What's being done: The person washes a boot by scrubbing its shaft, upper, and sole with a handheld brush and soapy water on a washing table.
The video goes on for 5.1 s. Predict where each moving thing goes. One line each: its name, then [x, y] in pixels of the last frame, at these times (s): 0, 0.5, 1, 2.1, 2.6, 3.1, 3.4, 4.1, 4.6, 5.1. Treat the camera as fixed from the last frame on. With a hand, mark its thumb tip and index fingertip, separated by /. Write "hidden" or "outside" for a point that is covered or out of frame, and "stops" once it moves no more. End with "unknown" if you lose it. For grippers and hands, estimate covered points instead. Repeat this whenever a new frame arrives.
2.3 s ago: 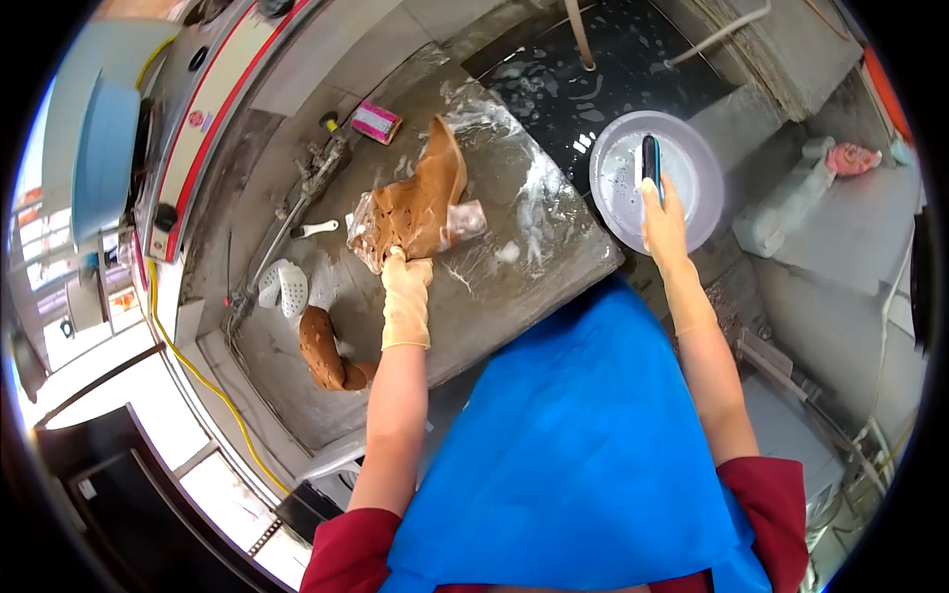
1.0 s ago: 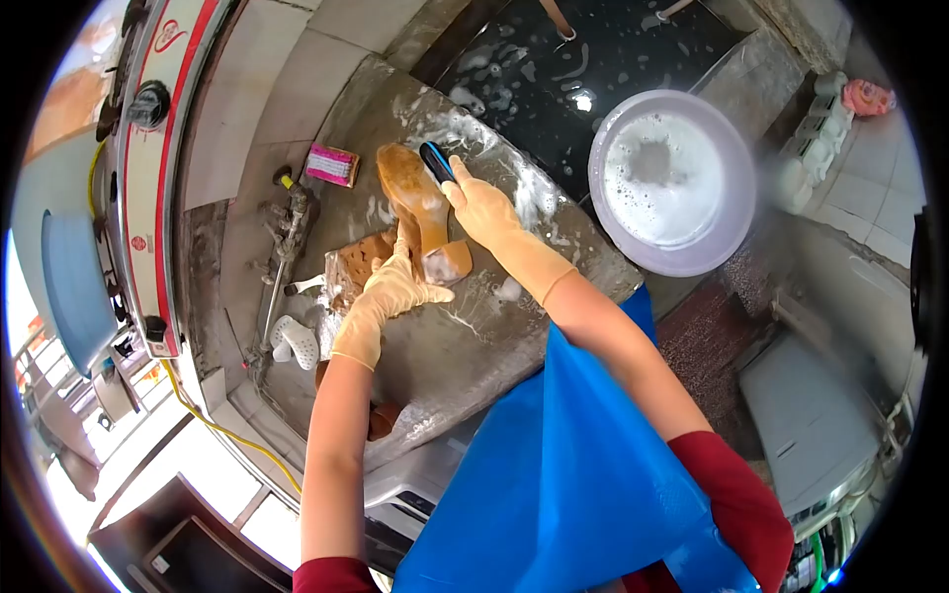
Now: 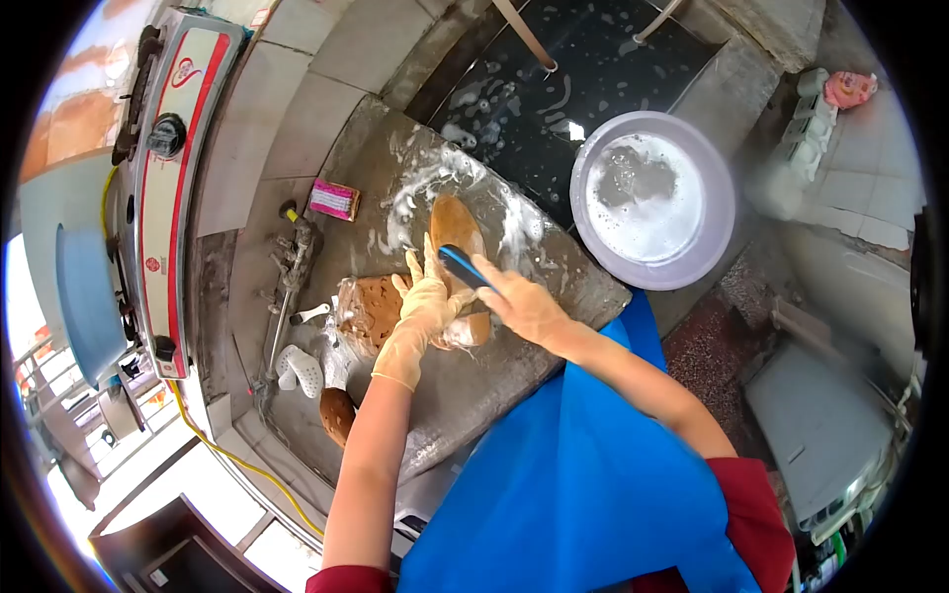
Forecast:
blue and black scrub brush: [464, 268] [428, 183] [454, 266] [452, 187] [470, 245] [430, 181] [449, 181] [548, 228] [614, 172] [657, 103]
lavender plastic basin: [652, 200] [652, 200] [652, 200] [652, 200] [652, 200] [652, 200] [652, 200] [655, 199] [699, 159] [736, 105]
right hand: [484, 295]/[478, 258] [437, 205]/[444, 177] [465, 276]/[466, 240] [460, 218]/[475, 193] [483, 263]/[483, 230] [442, 197]/[446, 167] [457, 205]/[467, 181] [579, 247]/[581, 228] [640, 194]/[642, 172] [681, 131]/[682, 98]

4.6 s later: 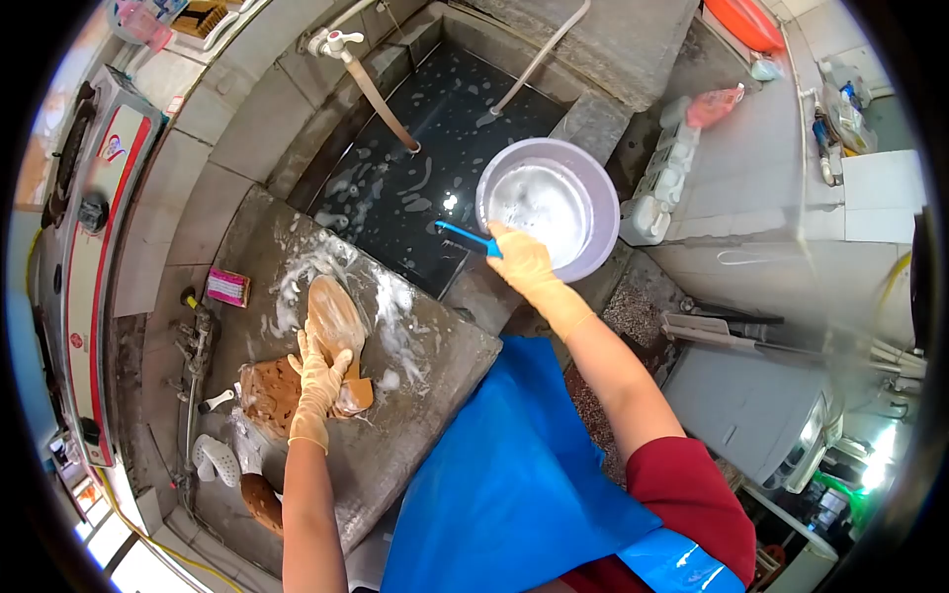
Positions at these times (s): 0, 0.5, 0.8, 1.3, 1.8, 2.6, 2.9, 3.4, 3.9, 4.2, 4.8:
blue and black scrub brush: [469, 237] [504, 169] [426, 225] [396, 226] [314, 264] [349, 331] [357, 331] [444, 224] [330, 347] [329, 341] [343, 306]
lavender plastic basin: [547, 211] [581, 156] stops
left hand: [349, 356]/[307, 324] [353, 360]/[309, 324] [354, 358]/[309, 322] [356, 358]/[310, 319] [355, 356]/[313, 321] [355, 356]/[312, 320] [356, 358]/[311, 321] [354, 357]/[309, 321] [337, 375]/[320, 356] stops
right hand: [494, 253]/[493, 233] [527, 190]/[526, 161] [437, 234]/[434, 203] [405, 240]/[408, 220] [329, 288]/[324, 259] [369, 355]/[360, 317] [378, 355]/[369, 316] [451, 237]/[446, 225] [355, 361]/[339, 341] [355, 359]/[335, 333] [357, 333]/[355, 302]

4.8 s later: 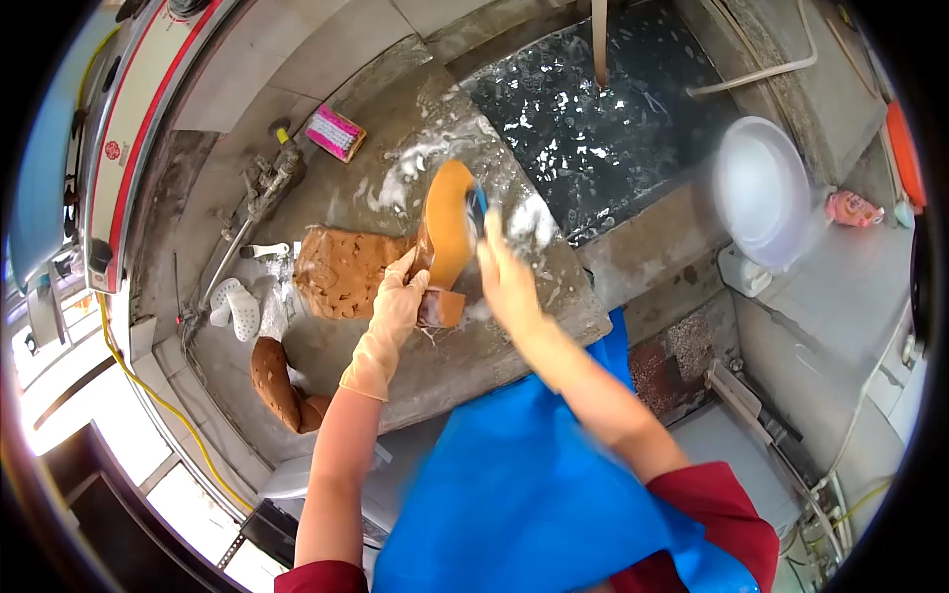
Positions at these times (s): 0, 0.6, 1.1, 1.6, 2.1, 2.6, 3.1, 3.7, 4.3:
blue and black scrub brush: [477, 212] [557, 155] [536, 184] [456, 173] [473, 256] [754, 196] [589, 223] [439, 134] [448, 149]
left hand: [425, 275]/[420, 251] [424, 263]/[403, 230] [444, 235]/[420, 192] [438, 240]/[425, 204] [440, 237]/[425, 199] [439, 233]/[422, 192] [451, 241]/[424, 203] [443, 241]/[422, 200] [442, 247]/[422, 207]
right hand: [481, 250]/[492, 213] [557, 174]/[576, 150] [544, 227]/[549, 191] [473, 212]/[473, 175] [485, 292]/[489, 249] [750, 208]/[762, 199] [602, 260]/[608, 223] [450, 150]/[455, 129] [465, 172]/[465, 146]

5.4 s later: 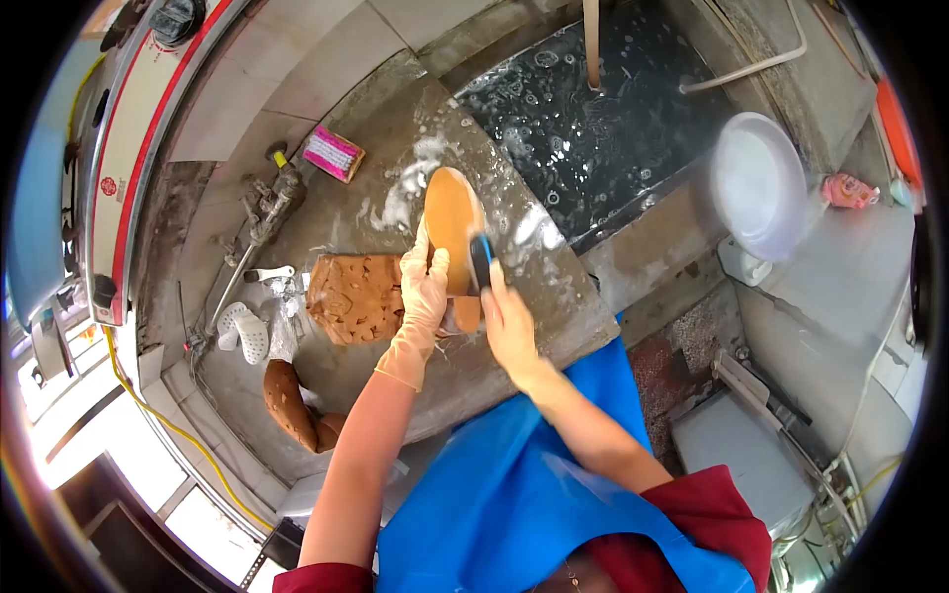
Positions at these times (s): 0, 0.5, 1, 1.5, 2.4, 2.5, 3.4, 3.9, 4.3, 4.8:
blue and black scrub brush: [482, 261] [459, 201] [473, 244] [460, 252] [392, 152] [408, 195] [423, 146] [449, 215] [436, 240] [412, 144]
right hand: [487, 300]/[494, 267] [472, 238]/[472, 205] [480, 275]/[485, 240] [480, 284]/[472, 250] [417, 176]/[407, 147] [433, 224]/[424, 192] [440, 163]/[440, 139] [467, 245]/[462, 207] [463, 274]/[449, 236] [431, 164]/[427, 137]

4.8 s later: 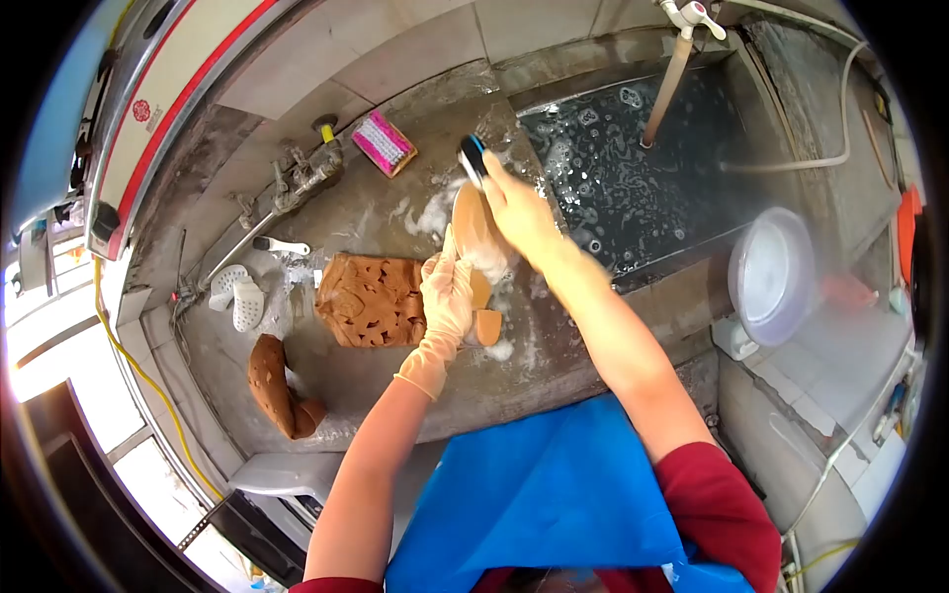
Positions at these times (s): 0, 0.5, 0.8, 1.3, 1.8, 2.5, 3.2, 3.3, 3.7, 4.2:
brown cut-out heeled boot: [430, 288] [431, 284] [427, 290] [468, 318] [472, 280] [454, 278] [437, 271] [428, 269] stops
blue and black scrub brush: [474, 160] [510, 268] [506, 256] [642, 305] [550, 307] [471, 298] [468, 300] [436, 287] [456, 312] [450, 324]
left hand: [460, 265]/[449, 236] [465, 264]/[453, 236] [471, 258]/[460, 229] [513, 251]/[493, 218] [491, 380]/[464, 360] [479, 330]/[455, 284] [462, 323]/[439, 280] [455, 320]/[434, 281] [438, 320]/[440, 279] [427, 305]/[431, 279]
right hand: [489, 186]/[490, 157] [520, 303]/[522, 267] [516, 288]/[521, 253] [641, 332]/[655, 300] [544, 340]/[563, 308] [481, 337]/[484, 299] [480, 330]/[484, 299] [454, 318]/[455, 288] [468, 352]/[479, 316] [459, 358]/[467, 327]

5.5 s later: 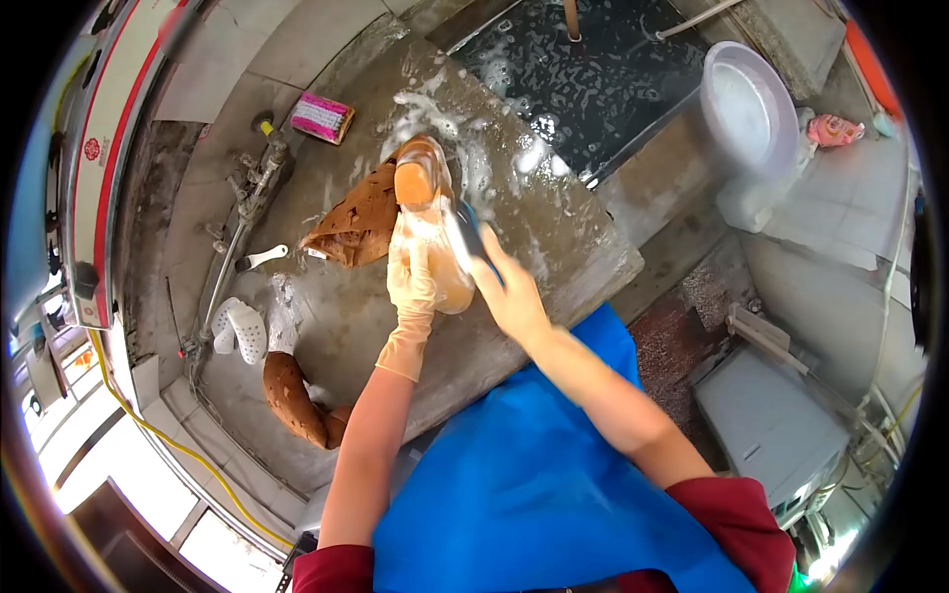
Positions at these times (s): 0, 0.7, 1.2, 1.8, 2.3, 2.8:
brown cut-out heeled boot: [403, 219] [410, 215] [444, 189] [438, 193] stops
blue and black scrub brush: [469, 237] [506, 271] [506, 176] [504, 159] [480, 117] [511, 176]
left hand: [422, 244]/[405, 223] [447, 249]/[418, 217] [483, 195]/[463, 205] [475, 192]/[491, 202] [471, 189]/[492, 205] [485, 189]/[497, 204]
right hand: [482, 281]/[490, 244] [509, 304]/[527, 266] [515, 206]/[521, 166] [518, 176]/[515, 140] [509, 153]/[508, 120] [527, 192]/[531, 151]

